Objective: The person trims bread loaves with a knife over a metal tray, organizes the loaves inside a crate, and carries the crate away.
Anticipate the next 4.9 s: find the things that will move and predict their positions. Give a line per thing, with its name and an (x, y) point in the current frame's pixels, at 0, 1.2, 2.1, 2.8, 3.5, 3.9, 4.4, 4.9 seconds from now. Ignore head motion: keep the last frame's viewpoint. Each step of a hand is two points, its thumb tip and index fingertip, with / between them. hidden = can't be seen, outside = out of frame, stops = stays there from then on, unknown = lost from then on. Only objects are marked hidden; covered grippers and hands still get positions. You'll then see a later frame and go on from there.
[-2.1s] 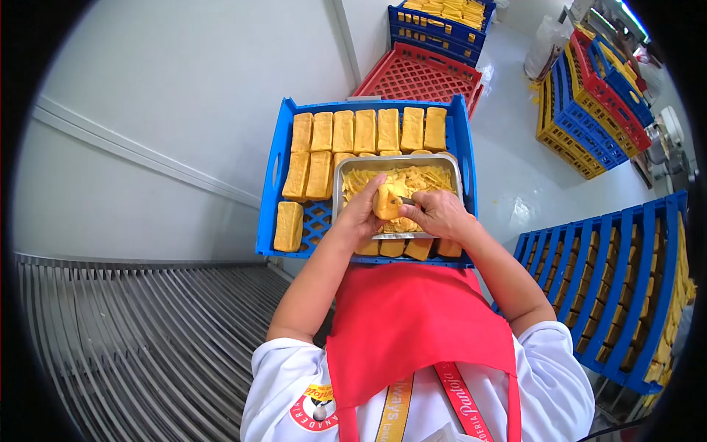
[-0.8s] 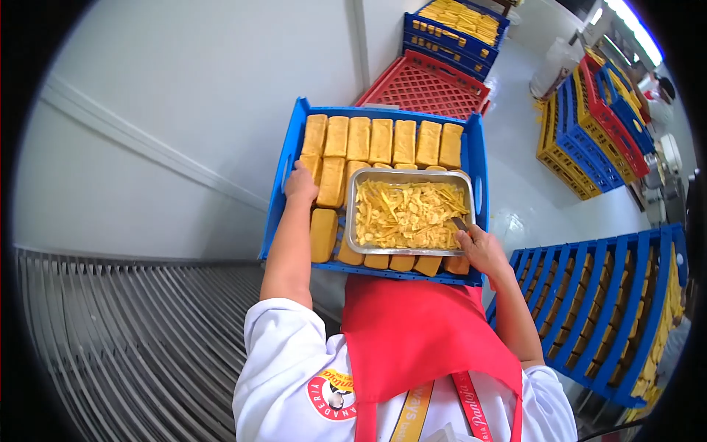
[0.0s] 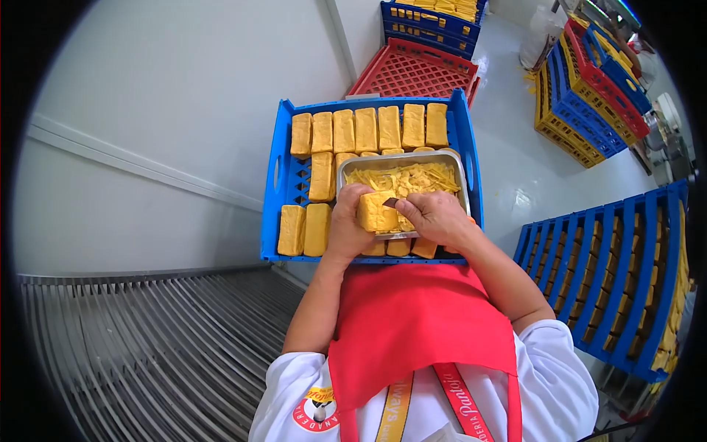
orange-handled knife: (398, 204) (404, 202) (413, 191) (428, 186) (441, 205) (433, 196) (400, 198) (421, 193)
golden bread loaf: (378, 211) (382, 199) (390, 187) (355, 172) (295, 179) stops
golden bread loaf: (321, 177) (321, 177) (321, 177) (321, 177) (322, 167) (334, 175) (381, 204) (376, 192)
left hand: (381, 216)/(370, 192) (359, 177)/(380, 181) (369, 171)/(383, 175) (350, 167)/(324, 163) (330, 182)/(315, 169) (348, 185)/(332, 165) (384, 209)/(375, 187) (381, 207)/(372, 183)
right hand: (398, 205)/(414, 213) (407, 203)/(424, 212) (415, 190)/(429, 205) (420, 190)/(430, 209) (435, 213)/(447, 220) (436, 197)/(438, 207) (402, 199)/(414, 211) (411, 199)/(420, 218)

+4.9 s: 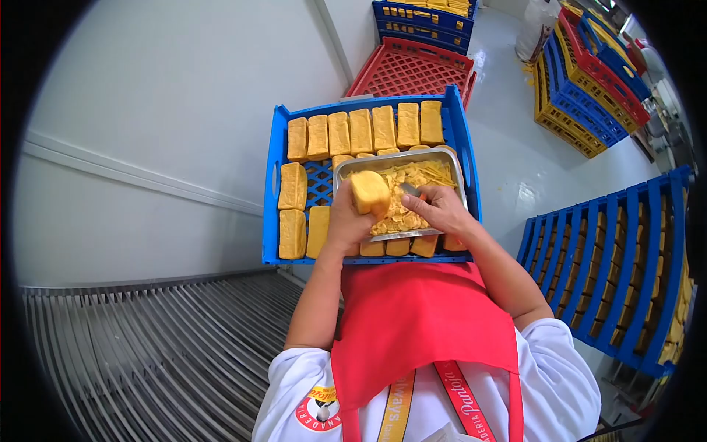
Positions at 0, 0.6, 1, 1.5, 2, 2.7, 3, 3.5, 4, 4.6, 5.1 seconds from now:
orange-handled knife: (414, 192) (399, 196) (400, 200) (407, 198) (410, 196) (434, 198) (440, 206) (452, 210) (415, 179) (399, 187) (428, 177)
golden bread loaf: (370, 193) (384, 198) (385, 198) (389, 196) (390, 193) (309, 176) (314, 182) stops
golden bread loaf: (297, 139) (297, 139) (297, 139) (297, 139) (297, 139) (297, 139) (294, 130) (295, 129) (386, 176) (385, 190) (364, 181)
left hand: (376, 207)/(366, 184) (367, 176)/(378, 180) (368, 174)/(380, 181) (372, 171)/(384, 177) (375, 170)/(386, 175) (323, 194)/(306, 172) (314, 140)/(297, 136) (306, 137)/(287, 122) (390, 189)/(383, 164) (382, 200)/(379, 175) (371, 186)/(359, 169)
right hand: (404, 199)/(416, 217) (400, 198)/(417, 203) (396, 205)/(418, 211) (398, 202)/(421, 209) (399, 201)/(425, 203) (428, 206)/(445, 208) (434, 214)/(451, 219) (445, 217)/(453, 229) (419, 178)/(424, 194) (399, 189)/(418, 203) (419, 181)/(439, 196)

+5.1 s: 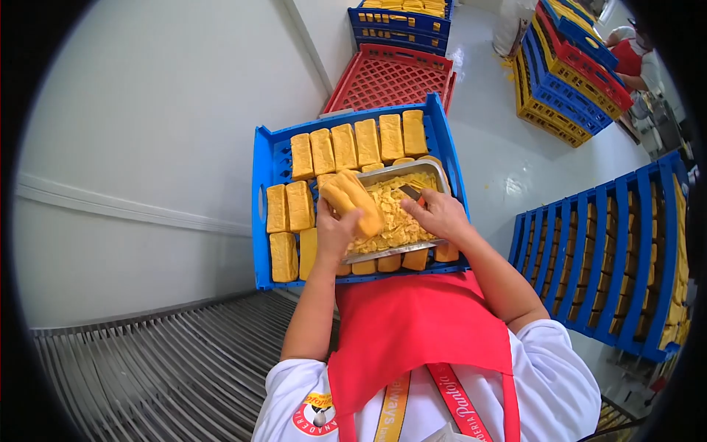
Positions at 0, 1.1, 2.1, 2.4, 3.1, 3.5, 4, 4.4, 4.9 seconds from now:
orange-handled knife: (414, 194) (417, 251) (436, 220) (428, 212) (374, 221) (453, 216) (399, 207) (385, 204) (418, 253)
golden bread loaf: (350, 203) (350, 206) (277, 162) stops
golden bread loaf: (302, 156) (302, 156) (299, 148) (295, 158) (355, 226) (371, 227) (358, 213) (355, 208) (356, 207)
left hand: (358, 208)/(344, 191) (345, 211)/(333, 195) (308, 163)/(289, 150) (306, 170)/(291, 148) (356, 230)/(350, 208) (366, 232)/(371, 208) (343, 198)/(356, 198) (349, 207)/(356, 198) (361, 219)/(358, 195)
right hand: (406, 200)/(426, 211) (390, 208)/(400, 239) (427, 223)/(435, 240) (427, 212)/(432, 229) (376, 219)/(395, 224) (383, 234)/(410, 233) (400, 209)/(419, 217) (388, 206)/(398, 221) (386, 206)/(394, 235)

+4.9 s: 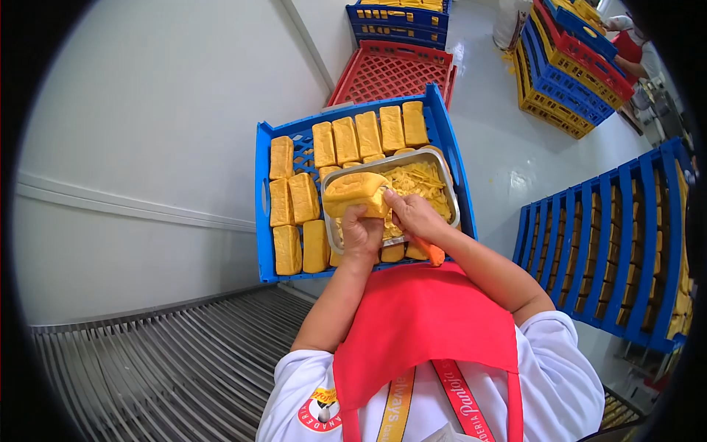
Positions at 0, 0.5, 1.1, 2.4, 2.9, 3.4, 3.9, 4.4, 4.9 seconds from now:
orange-handled knife: (420, 240) (405, 193) (401, 208) (431, 207) (388, 197) (386, 205) (402, 193) (402, 214) (410, 209)
golden bread loaf: (357, 194) (365, 194) (353, 177) hidden (301, 152) stops
golden bread loaf: (324, 145) (324, 145) (324, 145) (317, 136) (358, 200) (361, 206) (367, 203) stops
left hand: (362, 207)/(359, 184) (362, 195)/(367, 189) (365, 177)/(353, 171) (322, 148)/(314, 122) (363, 206)/(348, 188) (366, 212)/(347, 198) (367, 210)/(352, 197) (375, 213)/(366, 201) (372, 212)/(350, 194)
right hand: (387, 193)/(395, 223) (381, 216)/(412, 205) (386, 222)/(416, 220) (425, 211)/(440, 222) (392, 196)/(407, 209) (386, 205)/(399, 218) (396, 193)/(407, 212) (379, 228)/(409, 229) (386, 225)/(412, 227)

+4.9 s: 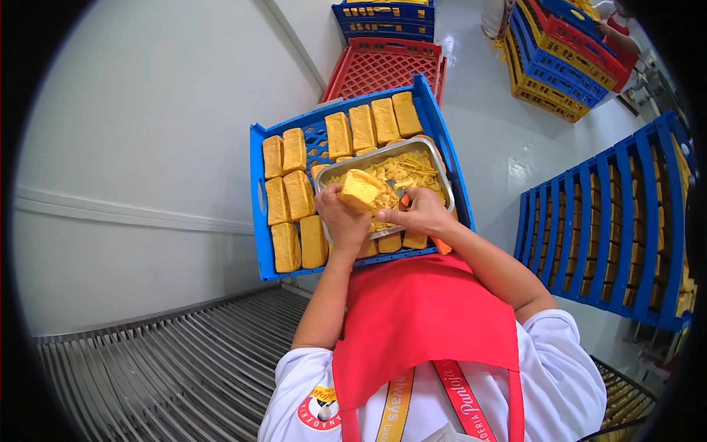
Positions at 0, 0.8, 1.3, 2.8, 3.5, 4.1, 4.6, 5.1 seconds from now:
orange-handled knife: (402, 197) (393, 202) (437, 246) (384, 184) (415, 200) (483, 198) (485, 189) (500, 187)
metal tray of bread trimmings: (384, 189) (384, 189) (384, 189) (384, 189) (384, 189) (385, 168) (397, 145) (392, 141)
golden bread loaf: (361, 191) (361, 188) (356, 190) (349, 188) (297, 151) (314, 142) stops
left hand: (365, 203)/(341, 186) (373, 199)/(347, 187) (366, 197)/(348, 187) (351, 200)/(351, 177) (305, 151)/(281, 149) (309, 164)/(302, 165) (354, 183)/(315, 178) (344, 175)/(308, 168)
right hand: (378, 214)/(406, 215) (377, 206)/(397, 222) (381, 195)/(398, 222) (387, 182)/(394, 198) (408, 218)/(425, 204) (443, 200)/(444, 198) (464, 185)/(465, 183) (458, 179)/(461, 179)

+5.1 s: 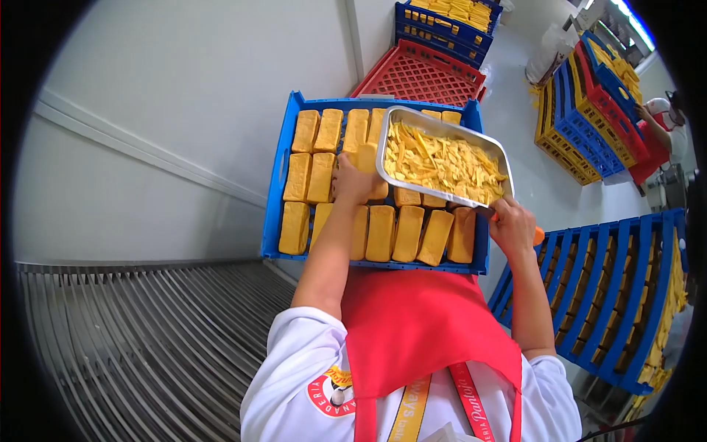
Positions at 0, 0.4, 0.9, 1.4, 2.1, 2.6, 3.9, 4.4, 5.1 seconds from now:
orange-handled knife: (530, 232) (492, 230) (474, 222) (474, 221) (451, 182) (446, 196) (428, 202) (444, 190) (454, 228)
metal tray of bread trimmings: (445, 158) (415, 186) (422, 201) stops
golden bread loaf: (347, 165) (287, 174) (406, 183) (427, 186) (413, 172) (393, 144) (440, 171) (423, 177) (424, 179)
golden bread loaf: (370, 164) (326, 173) (412, 211) (421, 215) (420, 190) (423, 138) stops
left hand: (380, 173)/(343, 154) (273, 172)/(304, 148) (385, 160)/(413, 169) (407, 159)/(427, 171) (389, 163)/(411, 162) (395, 170)/(381, 160) (418, 186)/(417, 158) (394, 159)/(409, 164) (390, 178)/(397, 168)
right hand: (495, 214)/(498, 214) (459, 223)/(461, 221) (439, 211)/(454, 217) (437, 222)/(456, 222) (449, 188)/(457, 197) (449, 199)/(449, 211) (430, 203)/(436, 216) (448, 193)/(455, 203) (442, 187)/(445, 208)

